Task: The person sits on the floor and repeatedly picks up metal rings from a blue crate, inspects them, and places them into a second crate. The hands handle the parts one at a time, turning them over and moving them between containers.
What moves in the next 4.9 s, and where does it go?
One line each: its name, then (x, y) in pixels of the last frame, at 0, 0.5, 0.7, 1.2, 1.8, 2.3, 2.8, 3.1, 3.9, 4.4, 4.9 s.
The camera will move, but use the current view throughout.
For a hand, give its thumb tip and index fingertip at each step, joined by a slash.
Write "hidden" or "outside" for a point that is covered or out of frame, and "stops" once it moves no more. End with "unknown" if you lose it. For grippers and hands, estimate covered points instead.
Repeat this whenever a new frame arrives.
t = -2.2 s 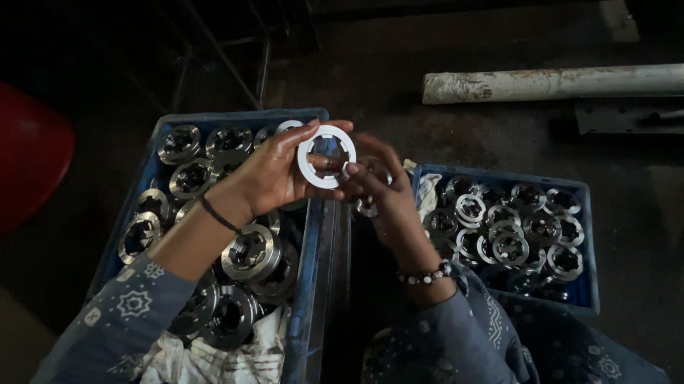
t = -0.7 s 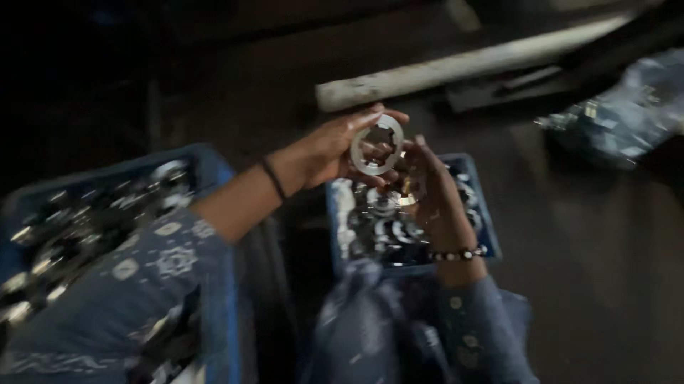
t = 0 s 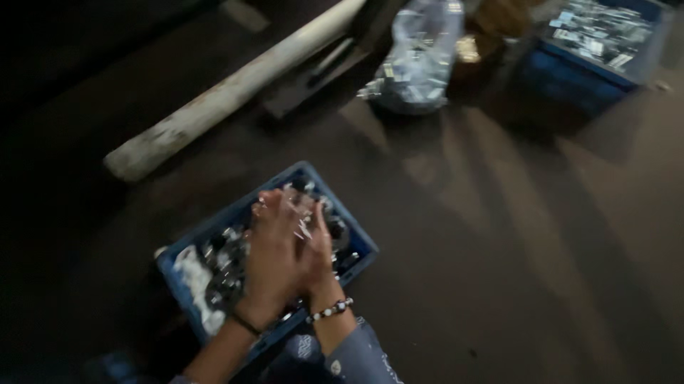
notched steel ring: (296, 217) (267, 228) (282, 241) (255, 218) (194, 233) (225, 238) (228, 237) (271, 238) (292, 199) (277, 203) outside
notched steel ring: (302, 224) (281, 233) (294, 246) (271, 244) (280, 247) (273, 251) (275, 246) (283, 241) (301, 199) (284, 201) outside
left hand: (323, 231)/(310, 195) (297, 225)/(273, 188) (304, 231)/(283, 194) (268, 198)/(242, 175) (160, 209)/(207, 189) (180, 206)/(242, 197) (168, 210)/(243, 197) (295, 243)/(289, 206) (314, 205)/(286, 177) (296, 223)/(292, 181) outside
right hand: (317, 205)/(280, 192) (296, 215)/(255, 208) (295, 219)/(256, 206) (321, 213)/(257, 220) (291, 205)/(280, 208) (259, 221)/(260, 214) (309, 204)/(264, 208) (304, 207)/(249, 205) (318, 185)/(282, 174) (282, 181)/(250, 172) (244, 183)/(225, 169)

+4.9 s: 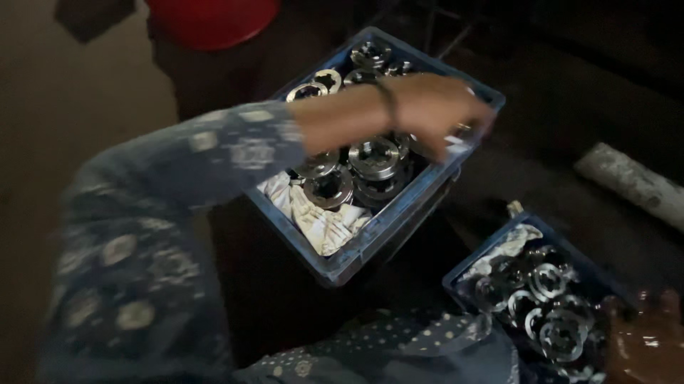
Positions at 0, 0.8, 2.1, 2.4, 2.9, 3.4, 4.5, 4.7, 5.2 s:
notched steel ring: (460, 133) (432, 104) (437, 113) stops
notched steel ring: (460, 139) (430, 105) hidden hidden hidden hidden hidden hidden hidden
wide notched steel ring: hidden hidden (539, 72) (518, 84) (463, 99) (510, 171) (514, 198) (503, 194) (486, 191)
wide notched steel ring: hidden hidden hidden hidden (426, 60) (511, 160) (497, 162) (494, 167) (487, 173)
left hand: (438, 163)/(473, 136) (418, 116)/(430, 96) (427, 140)/(413, 122) (427, 130)/(414, 121) (441, 41)/(429, 63) (510, 141)/(509, 147) (508, 130)/(511, 150) (506, 138)/(513, 154) (512, 174)/(534, 147)
right hand: outside (650, 252)/outside (561, 70)/(560, 48) (539, 78)/(536, 62) (482, 100)/(488, 90) (563, 160)/(517, 139) (559, 216)/(533, 193) (576, 232)/(529, 176) (559, 231)/(513, 175)

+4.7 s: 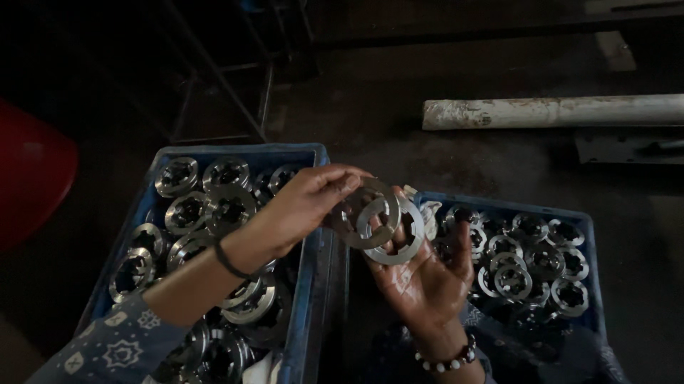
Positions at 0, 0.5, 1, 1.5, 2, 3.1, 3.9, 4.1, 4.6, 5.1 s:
wide notched steel ring: (390, 229) (375, 232) (411, 249) (410, 230) (377, 237) (392, 237) (389, 245) (380, 242) (399, 249) (407, 257)
wide notched steel ring: (364, 212) (363, 221) (409, 243) (406, 222) (381, 212) (316, 181) (330, 194) (358, 215) (394, 240) (408, 244)
left hand: (354, 183)/(371, 188) (382, 218)/(383, 173) (437, 247)/(448, 184) (436, 250)/(448, 180) (401, 204)/(389, 186) (314, 145)/(362, 156) (338, 167)/(368, 167) (379, 224)/(387, 187) (431, 264)/(445, 205) (446, 271)/(465, 213)
right hand: (466, 224)/(398, 198) (454, 229)/(386, 202) (452, 223)/(416, 190) (462, 224)/(406, 196) (465, 223)/(383, 198) (438, 211)/(398, 193) (440, 216)/(394, 203) (445, 223)/(387, 205) (442, 227)/(386, 204) (458, 223)/(398, 200)

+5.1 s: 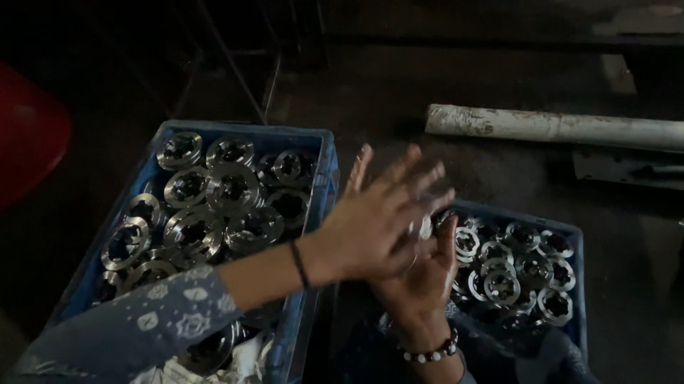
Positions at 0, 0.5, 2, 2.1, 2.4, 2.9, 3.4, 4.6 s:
wide notched steel ring: (404, 245) (407, 260) (285, 174) (285, 174) (285, 174) (285, 174) (285, 174) hidden
wide notched steel ring: (406, 235) (408, 254) (266, 213) (272, 205) (271, 161) (284, 172) (284, 172) hidden
left hand: (440, 264)/(465, 209) (424, 295)/(449, 227) (268, 248)/(267, 240) (269, 223)/(272, 213) (272, 169)/(268, 169) (264, 259)/(251, 219) (267, 283)/(248, 256) (433, 142)/(435, 136)
right hand: (456, 219)/(399, 191) (455, 215)/(401, 190) (416, 212)/(386, 199) (421, 213)/(394, 202) (416, 210)/(385, 202) (411, 210)/(385, 204) (420, 213)/(390, 199) (584, 221)/(572, 159)

